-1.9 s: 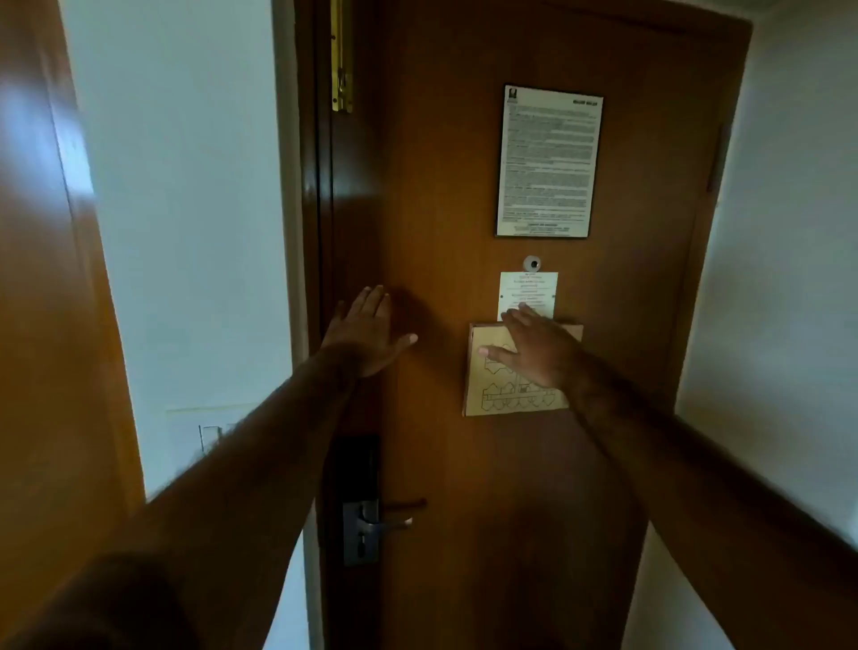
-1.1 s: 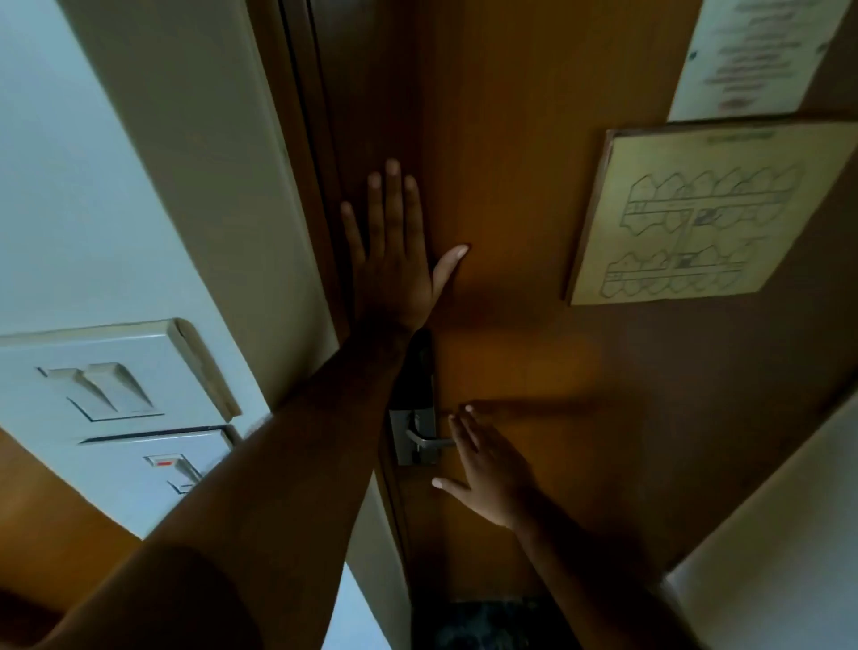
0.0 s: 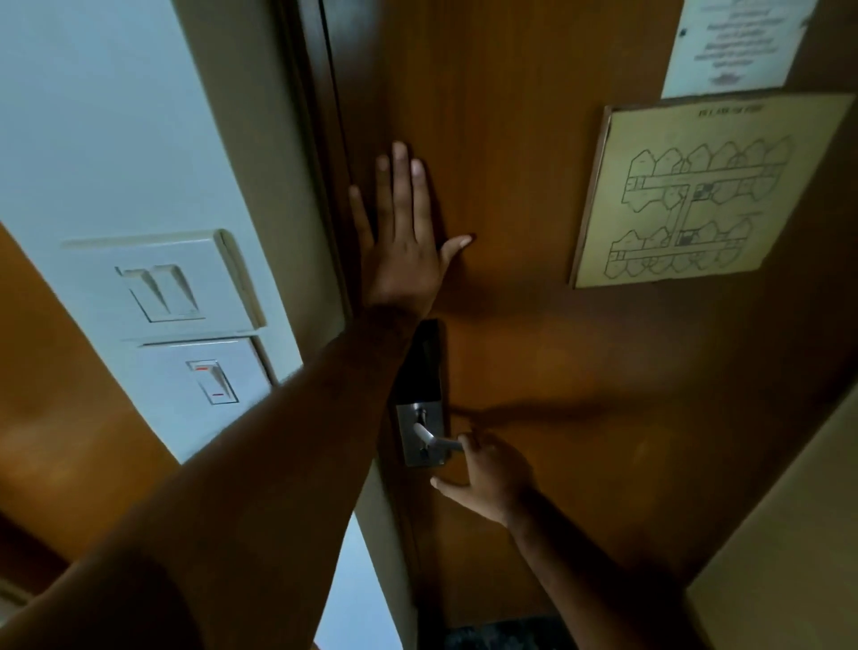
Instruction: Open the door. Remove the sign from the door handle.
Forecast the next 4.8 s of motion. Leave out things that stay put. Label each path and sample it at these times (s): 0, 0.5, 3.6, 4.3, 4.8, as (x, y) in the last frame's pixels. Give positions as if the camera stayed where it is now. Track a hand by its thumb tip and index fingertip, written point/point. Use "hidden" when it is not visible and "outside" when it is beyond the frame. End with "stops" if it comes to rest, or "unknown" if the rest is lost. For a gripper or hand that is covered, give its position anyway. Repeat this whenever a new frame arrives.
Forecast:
brown wooden door: (610, 288) (666, 319) hidden hidden hidden
left hand: (465, 230)/(405, 164) (443, 299)/(356, 201) outside outside unknown
right hand: (432, 480)/(459, 443) (457, 590)/(494, 514) unknown

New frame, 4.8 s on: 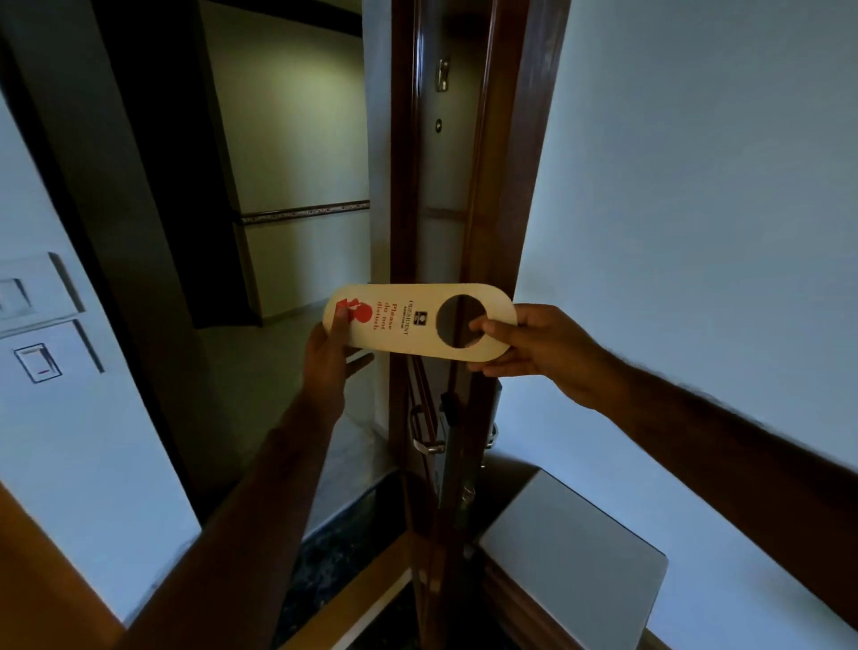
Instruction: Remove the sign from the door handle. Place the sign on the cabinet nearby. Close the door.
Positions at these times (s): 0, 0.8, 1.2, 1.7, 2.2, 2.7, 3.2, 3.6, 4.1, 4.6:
white do-not-disturb sign: (418, 322) (676, 298) (620, 423) (582, 555) (584, 561) (625, 517) hidden hidden hidden hidden
left hand: (346, 310)/(358, 313) (589, 306)/(585, 293) (561, 427)/(554, 419) (542, 552)/(533, 540) (547, 546)/(529, 525) (592, 408)/(572, 384) (645, 273)/(622, 240) (704, 206)/(662, 158) (712, 185)/(669, 129) (583, 258)/(530, 211)
right hand: (486, 324)/(474, 322) (680, 336)/(675, 333) (664, 453)/(665, 452) (615, 567)/(616, 569) (612, 565)/(633, 556) (646, 415)/(665, 391) (722, 278)/(752, 242) (782, 211)/(824, 161) (760, 200)/(791, 150) (652, 244)/(665, 201)

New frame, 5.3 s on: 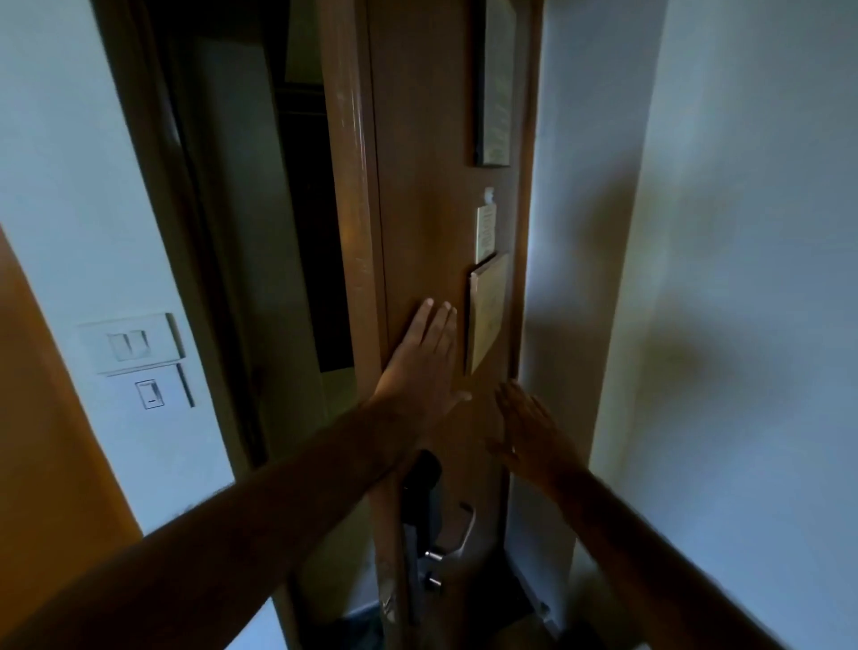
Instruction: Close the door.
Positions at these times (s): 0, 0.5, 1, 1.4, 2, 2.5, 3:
brown wooden door: (449, 348) (391, 337) (366, 326) (367, 318) (372, 308) stops
left hand: (474, 387)/(455, 312) (341, 346)/(321, 287) (297, 307)/(269, 276) (297, 299)/(268, 276) (297, 296)/(267, 275) (305, 300)/(270, 274) (305, 258)/(276, 227)
right hand: (483, 443)/(502, 394) (340, 497)/(360, 461) (294, 451)/(312, 425) (282, 436)/(304, 411) (281, 437)/(305, 407) (328, 341)/(343, 308) (356, 261)/(379, 220)

